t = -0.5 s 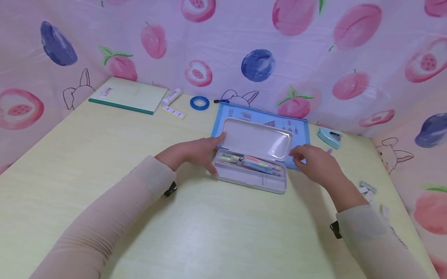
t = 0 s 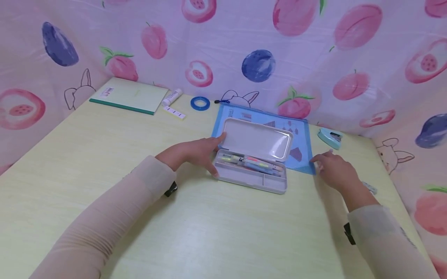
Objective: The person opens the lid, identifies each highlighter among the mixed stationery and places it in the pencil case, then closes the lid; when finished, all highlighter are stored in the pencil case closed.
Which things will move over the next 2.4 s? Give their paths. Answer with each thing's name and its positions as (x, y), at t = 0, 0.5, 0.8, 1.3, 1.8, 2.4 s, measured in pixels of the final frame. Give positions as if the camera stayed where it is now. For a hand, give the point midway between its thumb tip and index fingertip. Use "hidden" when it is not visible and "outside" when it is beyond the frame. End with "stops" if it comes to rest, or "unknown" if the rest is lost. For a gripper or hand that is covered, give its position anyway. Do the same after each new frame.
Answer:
pink and purple highlighter: (323, 161) (310, 158) (301, 155) (285, 151) (249, 156) (233, 159)
right hand: (306, 165) (309, 171) (314, 173) (282, 142) (244, 146) (225, 160)

